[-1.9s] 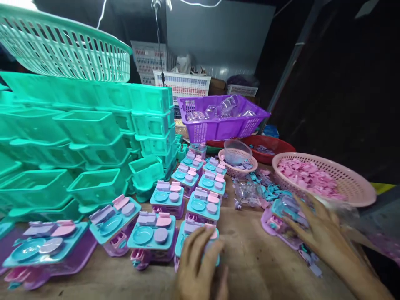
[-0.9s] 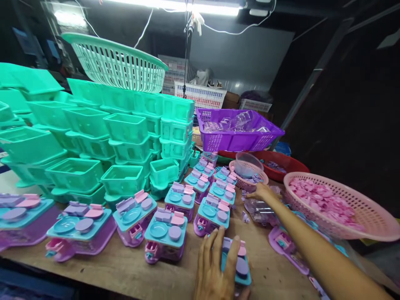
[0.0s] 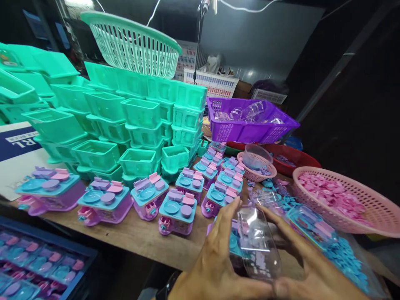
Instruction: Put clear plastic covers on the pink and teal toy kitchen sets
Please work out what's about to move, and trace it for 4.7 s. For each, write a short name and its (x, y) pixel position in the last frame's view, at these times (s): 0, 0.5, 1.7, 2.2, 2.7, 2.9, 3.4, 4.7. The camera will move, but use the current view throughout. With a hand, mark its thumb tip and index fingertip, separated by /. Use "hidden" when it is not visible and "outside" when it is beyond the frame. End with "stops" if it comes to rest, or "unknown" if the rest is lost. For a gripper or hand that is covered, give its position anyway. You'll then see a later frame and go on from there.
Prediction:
pink and teal toy kitchen set: (236, 242) (236, 246) (236, 247) (230, 242) (238, 247) (240, 248) (243, 254) (287, 238)
clear plastic cover: (258, 243) (258, 239) hidden (246, 250) (257, 260) (256, 262) (258, 268) (301, 239)
left hand: (275, 297)/(237, 200) (241, 271)/(224, 218) (241, 278)/(226, 224) (236, 262)/(233, 230) (248, 247)/(235, 234) (252, 256)/(236, 235) (253, 262)/(237, 239) (242, 226)/(248, 214)
right hand: (269, 281)/(254, 210) (252, 240)/(263, 212) unknown

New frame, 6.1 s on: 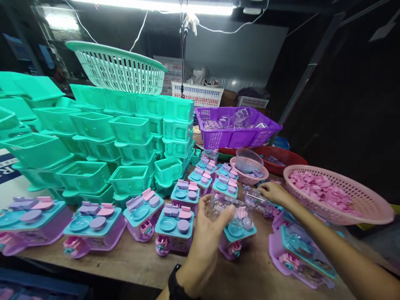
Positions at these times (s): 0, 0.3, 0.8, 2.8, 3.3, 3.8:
pink and teal toy kitchen set: (238, 230) (238, 230) (235, 228) (232, 252) (229, 249) (237, 245)
clear plastic cover: (229, 210) (232, 211) (242, 212) (249, 261) (245, 261) (248, 251)
left hand: (232, 204)/(215, 196) (225, 197)/(220, 198) (241, 249)/(220, 207) (239, 256)/(228, 238) (239, 249)/(231, 246) (236, 239)/(227, 232)
right hand: (254, 184)/(258, 189) (243, 213)/(237, 189) (243, 192)/(241, 195) (241, 221)/(237, 239) (232, 228)/(240, 247) (237, 206)/(242, 224)

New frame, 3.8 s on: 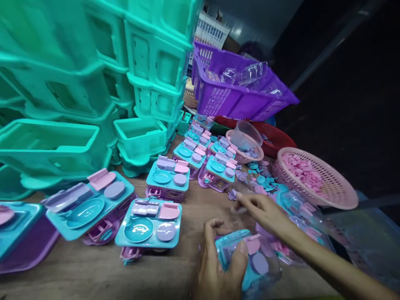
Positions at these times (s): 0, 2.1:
pink and teal toy kitchen set: (244, 260) (278, 207)
pink and teal toy kitchen set: (219, 171) (242, 257)
clear plastic cover: (250, 257) (284, 200)
left hand: (237, 242)/(221, 225) (227, 269)/(232, 239)
right hand: (236, 195)/(235, 212) (303, 246)/(283, 236)

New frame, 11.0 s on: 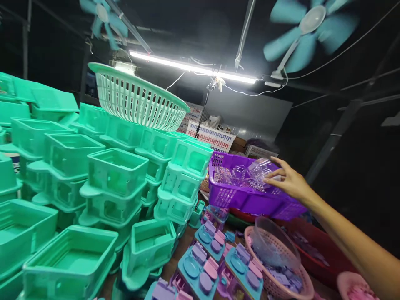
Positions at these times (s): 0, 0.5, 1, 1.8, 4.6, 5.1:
clear plastic cover: (262, 173) (253, 271) hidden hidden hidden hidden

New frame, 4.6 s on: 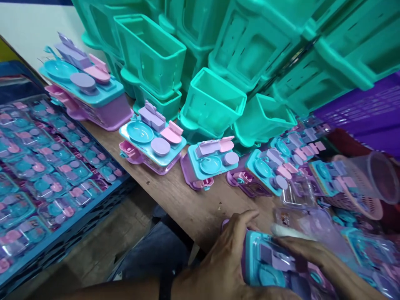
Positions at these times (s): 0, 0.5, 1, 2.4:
pink and teal toy kitchen set: (274, 267) (272, 270) (281, 284) (282, 293)
clear plastic cover: (284, 265) (280, 270) (287, 285) (286, 296)
left hand: outside/(260, 215) (286, 279)/(271, 233) outside/(275, 252) unknown

